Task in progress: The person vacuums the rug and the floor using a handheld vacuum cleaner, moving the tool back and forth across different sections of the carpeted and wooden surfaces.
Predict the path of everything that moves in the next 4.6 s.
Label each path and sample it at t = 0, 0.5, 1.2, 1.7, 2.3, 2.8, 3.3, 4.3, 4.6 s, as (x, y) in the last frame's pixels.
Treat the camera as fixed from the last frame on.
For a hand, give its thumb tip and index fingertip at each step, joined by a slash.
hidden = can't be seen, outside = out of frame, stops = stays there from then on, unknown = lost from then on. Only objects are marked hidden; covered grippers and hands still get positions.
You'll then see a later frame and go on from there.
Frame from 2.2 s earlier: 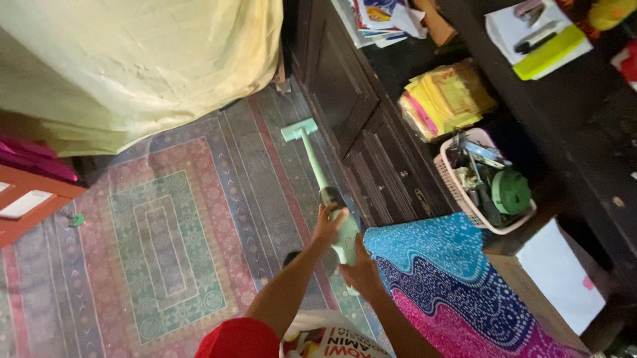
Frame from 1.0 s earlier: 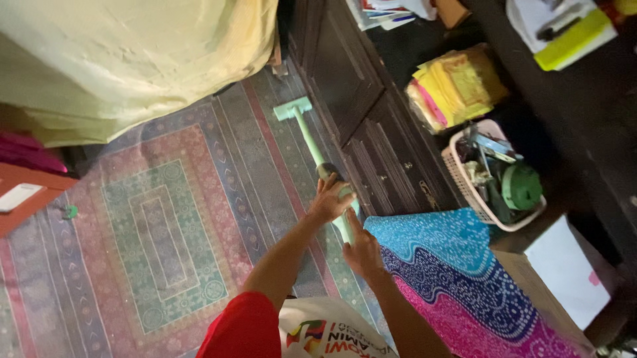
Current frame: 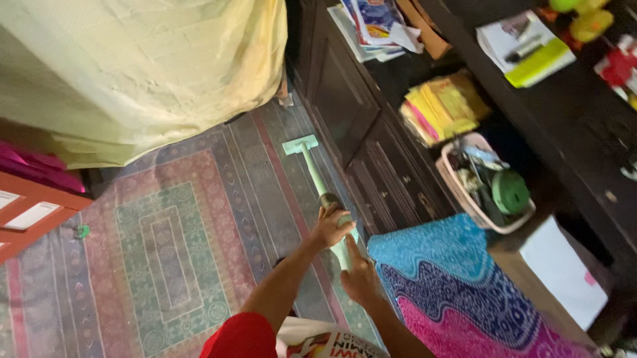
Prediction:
mint green handheld vacuum cleaner: (328, 201) (313, 164) (317, 185) (324, 222) (322, 203) (317, 171) (325, 205) (326, 199) (322, 177)
left hand: (353, 223)/(348, 211) (335, 202)/(342, 193) (341, 213)/(340, 202) (350, 252)/(349, 236) (343, 232)/(343, 220) (338, 200)/(335, 189) (349, 233)/(347, 219) (354, 227)/(350, 213) (351, 211)/(354, 206)
right hand: (348, 271)/(352, 233) (326, 226)/(333, 194) (330, 252)/(336, 218) (336, 303)/(345, 264) (332, 277)/(339, 240) (328, 239)/(333, 202) (338, 282)/(346, 245) (340, 274)/(349, 236) (338, 244)/(345, 208)

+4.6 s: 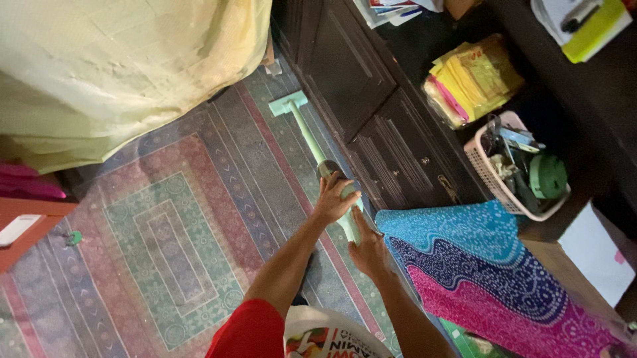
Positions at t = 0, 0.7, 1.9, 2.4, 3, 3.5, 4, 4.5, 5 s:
mint green handheld vacuum cleaner: (327, 169) (349, 201) (367, 231) (360, 201) (380, 250) (393, 267) (372, 227) (371, 226) (394, 274)
left hand: (360, 201)/(362, 195) (379, 228)/(371, 212) (397, 256)/(389, 239) (389, 225)/(378, 209) (415, 274)/(403, 253) (427, 294)/(412, 271) (404, 259)/(404, 247) (404, 251)/(391, 231) (422, 292)/(411, 273)
right hand: (352, 242)/(358, 204) (374, 279)/(381, 242) (394, 314)/(403, 276) (389, 279)/(392, 239) (418, 335)/(421, 296) outside/(437, 314) (406, 312)/(410, 269) (402, 307)/(407, 267) outside/(442, 328)

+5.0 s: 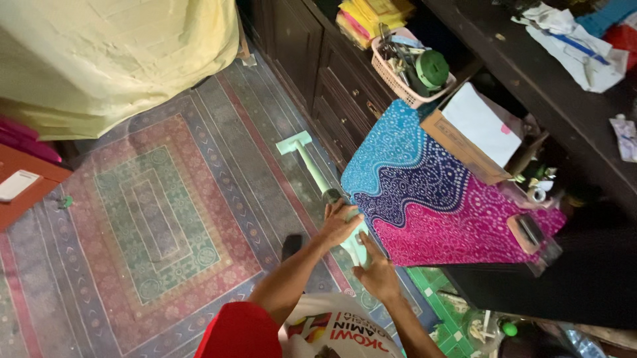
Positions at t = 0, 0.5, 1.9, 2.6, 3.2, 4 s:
mint green handheld vacuum cleaner: (331, 197) (330, 202) (325, 197) (325, 196) (320, 166) (345, 220)
left hand: (360, 219)/(355, 209) (358, 217)/(342, 202) (355, 217)/(339, 201) (356, 215)/(340, 201) (349, 188)/(333, 176) (377, 239)/(357, 222)
right hand: (355, 270)/(364, 229) (350, 268)/(358, 226) (346, 272)/(354, 231) (347, 272)/(356, 230) (338, 231)/(346, 194) (368, 300)/(379, 256)

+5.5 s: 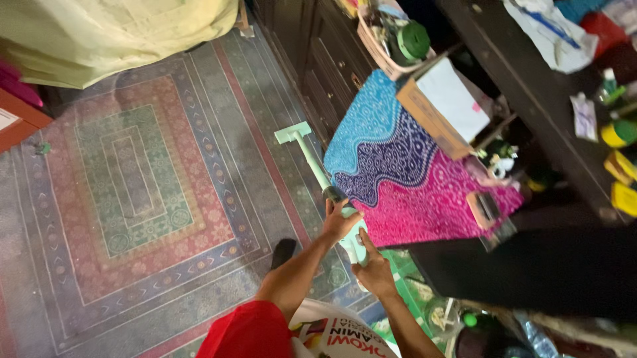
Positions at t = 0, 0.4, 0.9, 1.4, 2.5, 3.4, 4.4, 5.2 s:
mint green handheld vacuum cleaner: (332, 194) (346, 223) (335, 198) (319, 164) (350, 225) (321, 174) (317, 169) (334, 233)
left hand: (364, 216)/(346, 199) (378, 243)/(359, 224) (364, 221)/(350, 203) (347, 185)/(331, 173) (381, 242)/(364, 227) (350, 196)/(334, 183) (344, 191)/(328, 177) (364, 255)/(347, 234)
right hand: (357, 270)/(365, 230) (371, 305)/(381, 261) (355, 273)/(365, 234) (338, 232)/(349, 198) (378, 312)/(385, 264) (337, 242)/(350, 202) (330, 241)/(344, 204) (349, 319)/(365, 273)

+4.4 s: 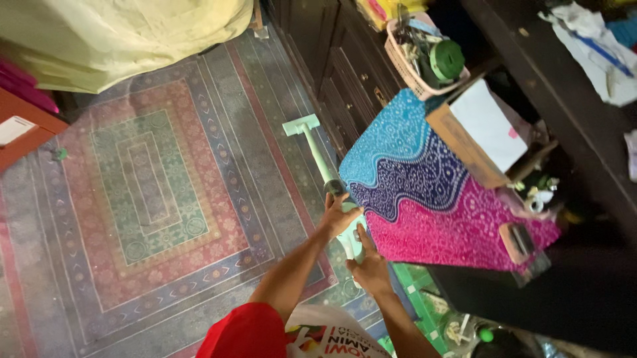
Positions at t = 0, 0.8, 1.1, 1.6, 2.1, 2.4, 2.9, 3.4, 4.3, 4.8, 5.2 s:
mint green handheld vacuum cleaner: (334, 188) (354, 257) (349, 243) (336, 197) (333, 188) (336, 211) (353, 261) (348, 243) (326, 185) (335, 212) (346, 230)
left hand: (362, 210)/(345, 193) (386, 280)/(365, 254) (384, 263)/(366, 241) (366, 217)/(349, 201) (363, 208)/(346, 191) (366, 230)/(349, 211) (385, 281)/(362, 255) (377, 260)/(357, 239) (355, 206)/(340, 189) (366, 235)/(348, 215) (378, 251)/(358, 230)
right hand: (349, 264)/(363, 226) (371, 348)/(387, 301) (369, 331)/(384, 285) (355, 275)/(366, 232) (349, 262)/(362, 222) (355, 291)/(367, 248) (370, 354)/(385, 307) (368, 328)/(378, 283) (339, 260)/(350, 219) (352, 297)/(364, 254) (364, 320)/(375, 273)

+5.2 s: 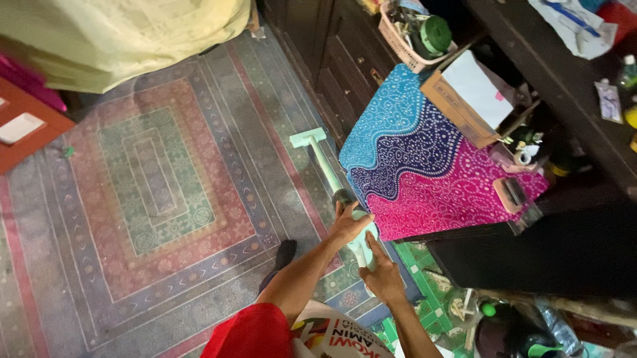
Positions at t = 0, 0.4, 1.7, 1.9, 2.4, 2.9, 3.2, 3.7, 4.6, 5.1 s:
mint green handheld vacuum cleaner: (342, 198) (336, 174) (300, 98) (294, 92) (274, 75) (268, 74) (269, 83) (277, 115) (273, 93) (277, 97)
left hand: (373, 216)/(354, 202) (366, 192)/(347, 181) (320, 112)/(307, 108) (316, 108)/(303, 102) (296, 95)/(285, 91) (289, 96)/(280, 89) (289, 106)/(280, 98) (300, 134)/(288, 127) (293, 109)/(284, 108) (301, 116)/(288, 111)
right hand: (363, 272)/(370, 231) (356, 238)/(360, 196) (319, 140)/(322, 113) (312, 134)/(317, 109) (288, 114)/(293, 88) (278, 112)/(283, 87) (277, 123)/(282, 96) (289, 164)/(292, 132) (287, 138)/(289, 112) (290, 138)/(294, 113)

